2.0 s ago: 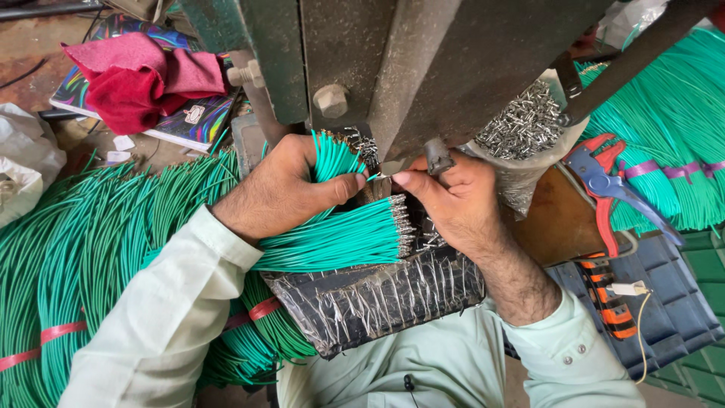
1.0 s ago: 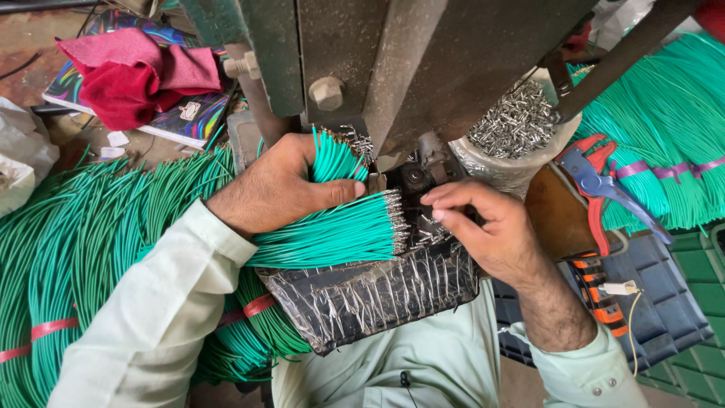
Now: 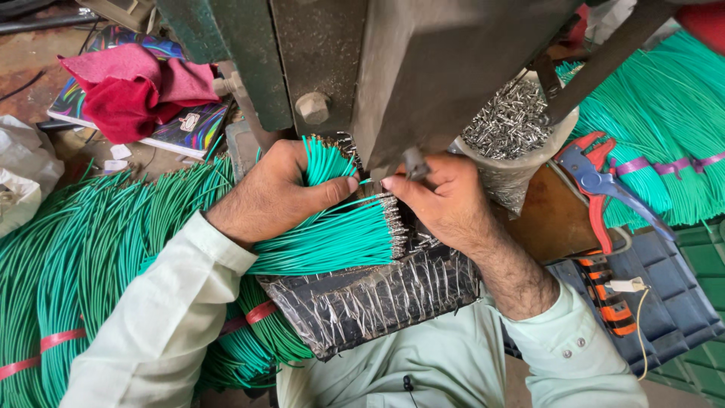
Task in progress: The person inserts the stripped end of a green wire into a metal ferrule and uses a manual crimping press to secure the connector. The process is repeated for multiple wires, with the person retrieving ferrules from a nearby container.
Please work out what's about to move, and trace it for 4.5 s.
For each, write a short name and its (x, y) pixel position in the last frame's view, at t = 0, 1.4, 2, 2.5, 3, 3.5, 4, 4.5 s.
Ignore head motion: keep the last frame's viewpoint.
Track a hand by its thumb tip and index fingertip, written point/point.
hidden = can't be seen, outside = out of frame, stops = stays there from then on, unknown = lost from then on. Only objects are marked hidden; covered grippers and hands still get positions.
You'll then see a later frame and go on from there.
right hand: (392, 185)/(394, 182) (391, 183)/(402, 188) (430, 228)/(428, 219) (399, 182)/(398, 179) (392, 183)/(388, 179) (438, 209)/(434, 200) (393, 183)/(399, 183) (407, 204)/(402, 194)

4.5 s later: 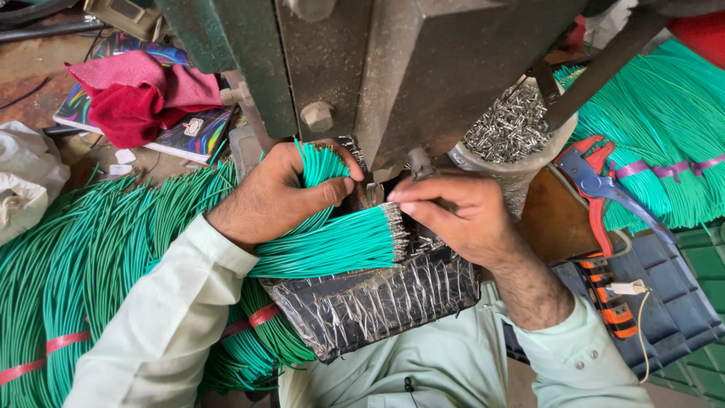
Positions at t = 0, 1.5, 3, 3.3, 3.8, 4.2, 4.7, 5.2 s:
left hand: (347, 189)/(357, 182) (356, 201)/(348, 200) (354, 191)/(351, 197) (356, 196)/(352, 197) (352, 190)/(348, 198) (352, 189)/(349, 194) (356, 196)/(354, 196) (355, 191)/(349, 198)
right hand: (406, 205)/(401, 195) (407, 203)/(401, 195) (421, 216)/(415, 207) (439, 218)/(439, 212) (394, 187)/(399, 187) (392, 186)/(391, 182) (438, 232)/(436, 223) (395, 186)/(400, 186)

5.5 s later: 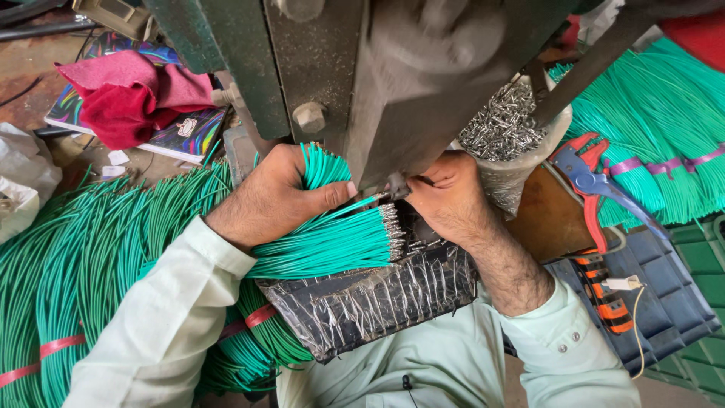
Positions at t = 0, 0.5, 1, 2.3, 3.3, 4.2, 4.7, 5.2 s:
left hand: (351, 192)/(340, 202) (358, 198)/(345, 202) (352, 196)/(346, 200) (355, 204)/(353, 202) (349, 188)/(341, 199) (353, 194)/(350, 199) (353, 192)/(344, 202) (356, 209)/(349, 197)
right hand: (392, 182)/(394, 180) (425, 239)/(421, 229) (428, 189)/(420, 186) (423, 216)/(420, 210) (408, 206)/(400, 198) (419, 189)/(416, 184) (387, 186)/(398, 190) (409, 210)/(403, 199)

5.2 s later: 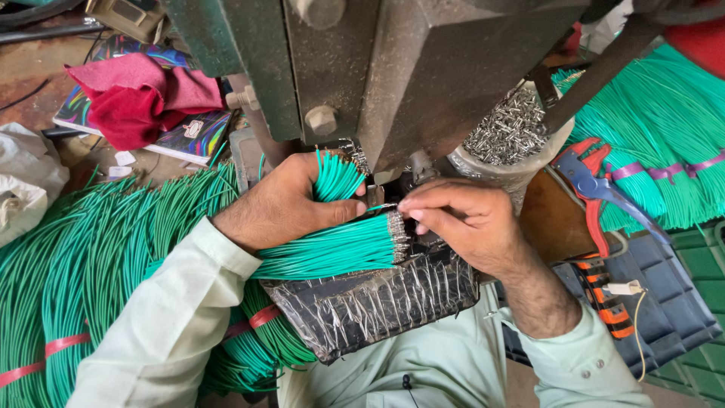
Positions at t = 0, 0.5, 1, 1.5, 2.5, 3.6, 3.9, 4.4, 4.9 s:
left hand: (363, 211)/(356, 199) (359, 197)/(356, 199) (357, 197)/(353, 204) (356, 194)/(351, 201) (364, 217)/(361, 198) (362, 198)/(353, 205) (366, 210)/(362, 198) (364, 203)/(359, 199) (363, 195)/(360, 200)
right hand: (414, 212)/(409, 202) (423, 193)/(418, 190) (398, 189)/(404, 191) (396, 188)/(401, 192) (445, 248)/(439, 235) (402, 188)/(401, 191) (412, 207)/(404, 198) (429, 196)/(422, 195) (399, 191)/(401, 193)

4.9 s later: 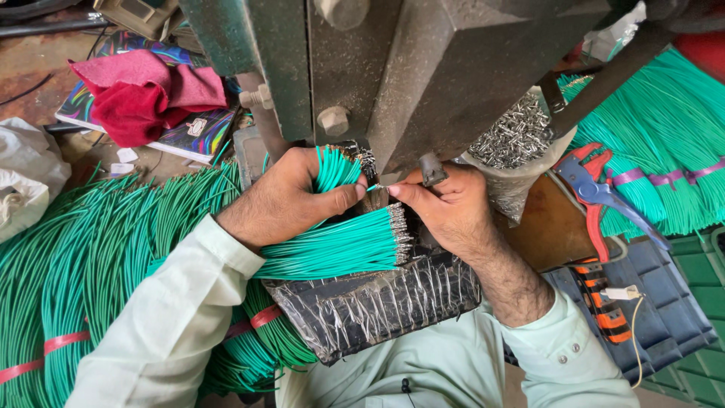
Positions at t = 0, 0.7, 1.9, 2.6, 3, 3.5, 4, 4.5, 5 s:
right hand: (398, 190)/(400, 192) (468, 261)/(455, 247) (400, 187)/(400, 187) (425, 219)/(418, 210) (428, 247)/(425, 230) (432, 193)/(422, 191) (394, 185)/(399, 190) (412, 200)/(403, 192) (515, 130)/(508, 121)

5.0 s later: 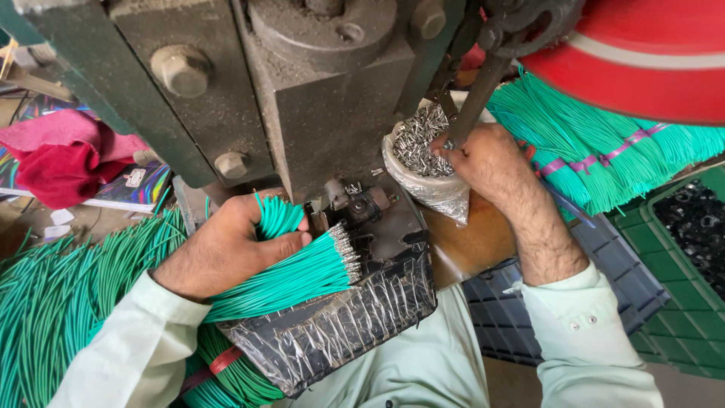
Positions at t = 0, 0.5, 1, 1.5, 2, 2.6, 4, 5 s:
bundle of green wires: (283, 277) (285, 286) (280, 285) (277, 285) (274, 283) stops
handful of metal ferrules: (445, 147) (411, 195) (370, 251) (375, 256) (375, 256) (375, 256) hidden hidden
left hand: (307, 241)/(307, 232) (312, 250)/(310, 241) (304, 232)/(298, 238) (304, 230)/(296, 242) (302, 229)/(293, 241) (303, 240)/(293, 242) (306, 244)/(301, 241) (298, 229)/(293, 240)
right hand: (444, 151)/(437, 143) (396, 248)/(386, 244) (387, 263)/(382, 251) unknown

